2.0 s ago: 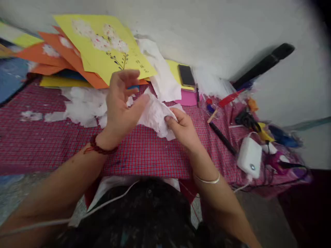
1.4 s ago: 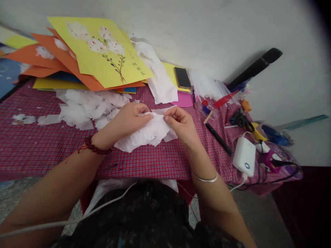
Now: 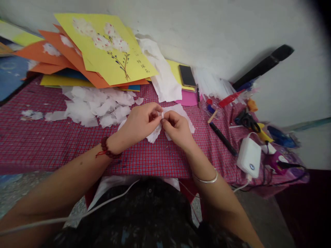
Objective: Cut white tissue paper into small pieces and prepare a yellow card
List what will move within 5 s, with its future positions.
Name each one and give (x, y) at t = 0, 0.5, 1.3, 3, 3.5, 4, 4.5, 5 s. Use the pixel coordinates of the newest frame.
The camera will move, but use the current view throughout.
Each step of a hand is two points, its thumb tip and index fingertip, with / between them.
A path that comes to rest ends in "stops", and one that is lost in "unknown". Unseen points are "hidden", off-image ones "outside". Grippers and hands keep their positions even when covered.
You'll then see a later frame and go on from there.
white tissue sheet: (156, 128) (155, 130) (154, 130) (157, 112) (162, 113) (168, 116) (164, 117) (160, 115)
left hand: (159, 117)/(162, 115) (160, 119)/(159, 120) (161, 120)/(159, 121) (153, 106)/(149, 115) (163, 116)/(158, 124) (163, 120)/(161, 120) (161, 110)/(148, 118) (163, 128)/(154, 132)
right hand: (162, 120)/(163, 124) (162, 123)/(161, 126) (162, 121)/(162, 121) (188, 101)/(178, 102) (166, 112)/(166, 112) (177, 107)/(176, 111) (172, 110)/(172, 114) (163, 119)/(168, 122)

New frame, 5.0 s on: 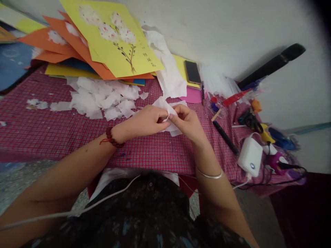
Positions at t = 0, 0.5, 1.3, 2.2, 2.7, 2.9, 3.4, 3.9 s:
white tissue sheet: (165, 110) (170, 113) (168, 118) stops
left hand: (168, 124)/(159, 126) (168, 125)/(159, 128) (174, 118)/(157, 123) (166, 112)/(156, 117) (170, 120)/(160, 123) (170, 121)/(160, 125) (169, 119)/(164, 119) (165, 113)/(158, 120)
right hand: (169, 114)/(174, 118) (171, 113)/(173, 113) (170, 114)/(172, 111) (170, 113)/(173, 114) stops

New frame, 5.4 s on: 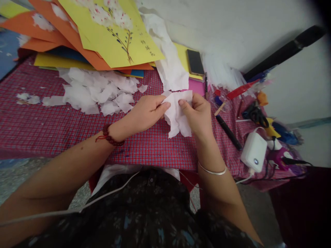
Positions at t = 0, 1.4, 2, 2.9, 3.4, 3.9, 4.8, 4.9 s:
white tissue sheet: (177, 112) (177, 110) (177, 109) (176, 94) (168, 93) (169, 91) (179, 88) (179, 88)
left hand: (169, 104)/(162, 115) (167, 102)/(164, 101) (162, 93)/(159, 94) (175, 106)/(168, 107) (172, 114)/(159, 122) unknown
right hand: (179, 101)/(180, 101) (189, 93)/(189, 99) (194, 92)/(194, 96) (177, 102)/(180, 105) (173, 104)/(180, 109) (179, 96)/(180, 105) (185, 94)/(188, 99) (186, 94)/(188, 98)

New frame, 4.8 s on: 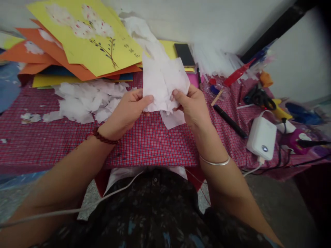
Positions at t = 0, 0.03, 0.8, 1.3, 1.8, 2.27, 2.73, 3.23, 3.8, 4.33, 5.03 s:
white tissue sheet: (163, 84) (164, 84) (167, 107) (160, 113) (162, 109) (162, 115) (160, 112) (160, 109) (155, 99) (152, 89) (170, 105)
left hand: (156, 97)/(155, 100) (155, 96)/(153, 99) (155, 113)/(149, 109) (161, 103)/(161, 109) unknown
right hand: (171, 89)/(175, 93) (172, 89)/(176, 93) (170, 91)/(169, 89) (167, 96)/(168, 99) (177, 87)/(178, 90) (165, 100)/(164, 97) (172, 95)/(169, 98) (171, 95)/(173, 94) (158, 99)/(158, 100) (161, 93)/(157, 95) (173, 91)/(172, 96)

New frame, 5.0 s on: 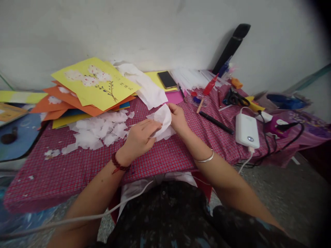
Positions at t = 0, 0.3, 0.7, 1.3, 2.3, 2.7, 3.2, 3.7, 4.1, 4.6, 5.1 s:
white tissue sheet: (162, 121) (159, 120) (162, 123) (152, 129) (151, 118) (148, 118) (141, 115) (118, 114) (111, 108) (101, 108) (116, 116)
thin white tissue piece: hidden hidden hidden hidden hidden hidden hidden (166, 115) (179, 100) (163, 127) (163, 127)
left hand: (153, 133)/(164, 129) (150, 130)/(158, 124) (160, 136)/(164, 130) (152, 119)/(152, 124) (136, 111)/(136, 119) (126, 105)/(124, 110) (113, 102)/(108, 107) (99, 101)/(92, 110) (90, 97)/(91, 99) (73, 99)/(78, 93) (77, 93)/(102, 100)
right hand: (162, 110)/(163, 113) (158, 117)/(157, 112) (159, 114)/(163, 116) (159, 116)/(154, 115) (162, 106)/(167, 106) (166, 105)/(170, 104) (170, 103)/(174, 102) (174, 101)/(178, 100) (182, 81)/(186, 81) (133, 107)/(126, 98) (123, 113)/(126, 105)

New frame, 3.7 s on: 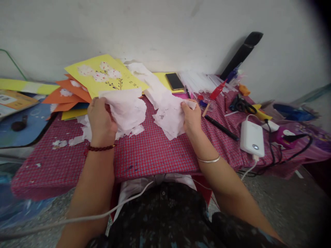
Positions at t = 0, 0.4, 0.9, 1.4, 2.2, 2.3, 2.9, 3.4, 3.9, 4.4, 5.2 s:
white tissue sheet: (126, 110) (121, 104) (111, 103) (125, 112) (143, 120) (142, 121) (144, 118) (146, 112) (150, 111) (153, 122) (151, 120)
thin white tissue piece: (172, 116) (187, 102) (169, 127) stops
left hand: (110, 96)/(102, 104) (102, 92)/(103, 94) (86, 92)/(91, 87) (92, 87)/(113, 95) (141, 108)/(137, 106) (139, 108)/(132, 102) (137, 106)/(132, 104) (134, 103)/(130, 93) (134, 109)/(135, 110) (151, 118)/(159, 116) (156, 122)/(155, 117)
right hand: (181, 102)/(185, 102) (192, 83)/(196, 83) (140, 105)/(135, 96) (133, 110)/(136, 102) (149, 114)/(152, 115) (154, 110)/(157, 111) (164, 102)/(165, 104) (169, 100)/(169, 102) (171, 101)/(172, 98) (154, 108)/(157, 116) (158, 106)/(161, 114)

